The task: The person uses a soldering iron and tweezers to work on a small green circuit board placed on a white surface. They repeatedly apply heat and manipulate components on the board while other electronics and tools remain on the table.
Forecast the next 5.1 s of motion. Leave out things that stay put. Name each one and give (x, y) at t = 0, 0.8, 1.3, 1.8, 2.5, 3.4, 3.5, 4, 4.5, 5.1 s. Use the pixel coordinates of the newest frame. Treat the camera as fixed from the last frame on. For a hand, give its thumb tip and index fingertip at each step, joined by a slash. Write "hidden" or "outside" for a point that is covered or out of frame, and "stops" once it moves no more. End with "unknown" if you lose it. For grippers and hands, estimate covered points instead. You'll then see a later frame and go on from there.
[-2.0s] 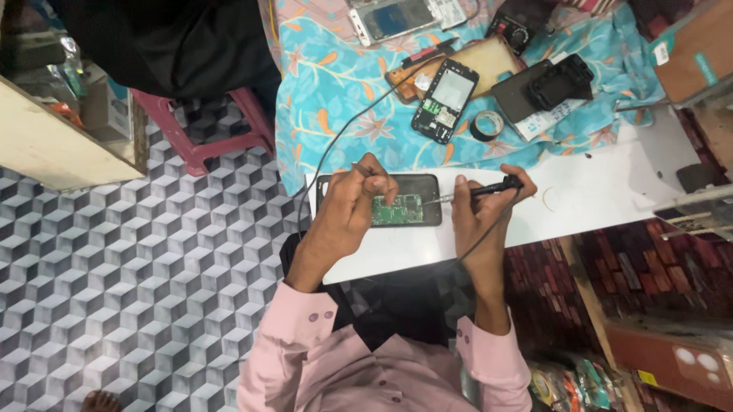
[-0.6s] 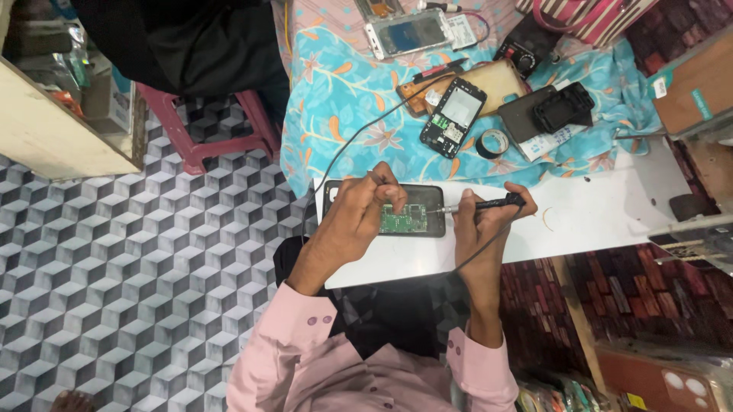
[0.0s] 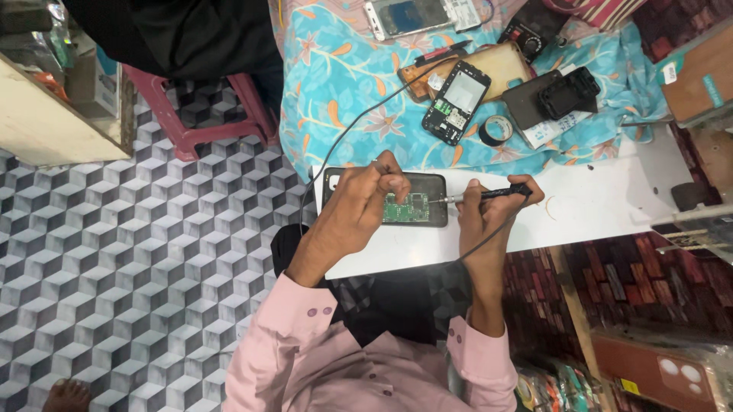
black soldering iron: (483, 195) (500, 199) (481, 205) (484, 207) (489, 212) (489, 200) stops
metal tweezers: (381, 171) (382, 174) (383, 178) (386, 167) (401, 154) (400, 159) (401, 162) (409, 170) stops
left hand: (395, 172)/(394, 181) (391, 178)/(391, 183) (398, 175)/(388, 191) (397, 165)/(395, 184) (405, 140)/(411, 157) (407, 152)/(416, 163) (400, 149)/(414, 160) (414, 158)/(423, 174) (427, 181)/(440, 182) (427, 177)/(440, 176)
right hand: (474, 181)/(496, 185) (481, 185)/(521, 177) (462, 196)/(497, 187) (471, 191)/(510, 184) (476, 195)/(510, 191) (481, 184)/(515, 179) (480, 184)/(514, 180) (478, 186)/(508, 184) (479, 190)/(511, 192) (471, 184)/(506, 185)

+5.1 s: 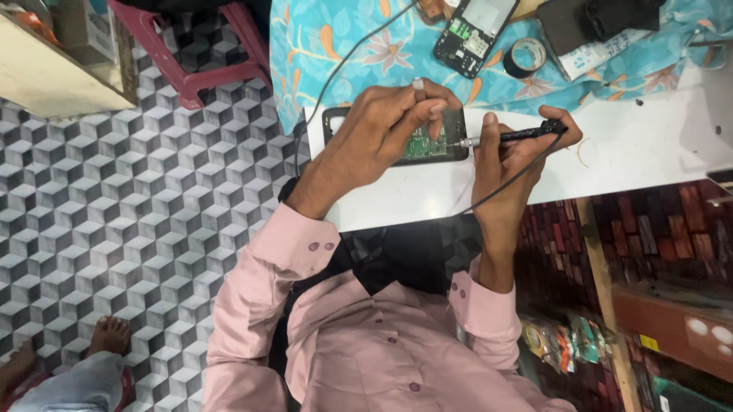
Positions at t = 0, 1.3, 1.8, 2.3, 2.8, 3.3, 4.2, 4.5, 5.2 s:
black soldering iron: (507, 136) (505, 133) (504, 136) (504, 138) (503, 136) (495, 135) (505, 125) (497, 129) (499, 115)
metal tweezers: (420, 97) (419, 93) (419, 92) (419, 91) (393, 110) (372, 126) (367, 127) (364, 127) (377, 51)
small green circuit board: (419, 142) (419, 142) (419, 142) (419, 142) (407, 136) (405, 160) (419, 141) stops
black phone back cover: (396, 135) (396, 135) (396, 135) (396, 135) (396, 132) (401, 170) (417, 156) stops
left hand: (436, 103)/(453, 103) (438, 94)/(454, 99) (433, 94)/(448, 99) (433, 93)/(450, 100) (381, 86)/(372, 96) (369, 150)/(352, 142) (379, 128)/(363, 125) (340, 87)/(363, 97) (368, 12)/(382, 35)
right hand: (492, 115)/(535, 115) (487, 116)/(535, 106) (492, 120)/(535, 110) (494, 120)/(537, 111) (489, 116)/(536, 104) (484, 118)/(531, 108) (490, 105)/(540, 93) (478, 112)/(530, 95) (473, 105)/(484, 116)

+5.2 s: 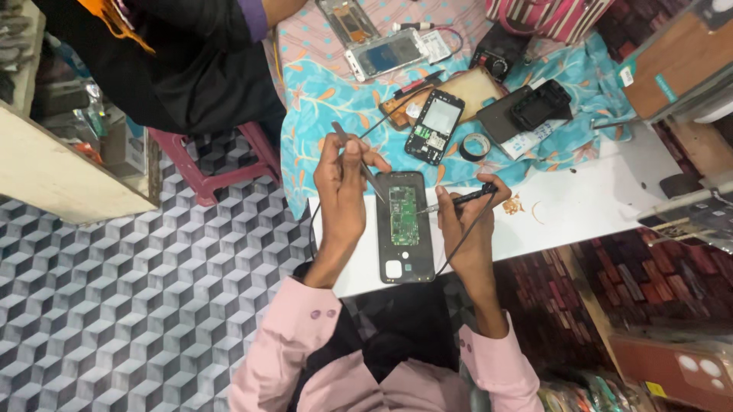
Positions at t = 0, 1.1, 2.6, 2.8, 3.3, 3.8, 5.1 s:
metal tweezers: (361, 164) (384, 176) (378, 183) (377, 183) (387, 185) (380, 179) (369, 182)
left hand: (352, 141)/(364, 153) (387, 168)/(393, 174) (385, 174)/(388, 189) (384, 174)/(387, 191) (392, 176)/(398, 187) (390, 176)/(395, 171) (372, 169)/(382, 172)
right hand: (439, 194)/(450, 201) (443, 202)/(476, 191) (437, 205)/(463, 203) (431, 208)/(442, 218) (438, 204)/(463, 199) (434, 205)/(450, 208) (435, 209)/(467, 196)

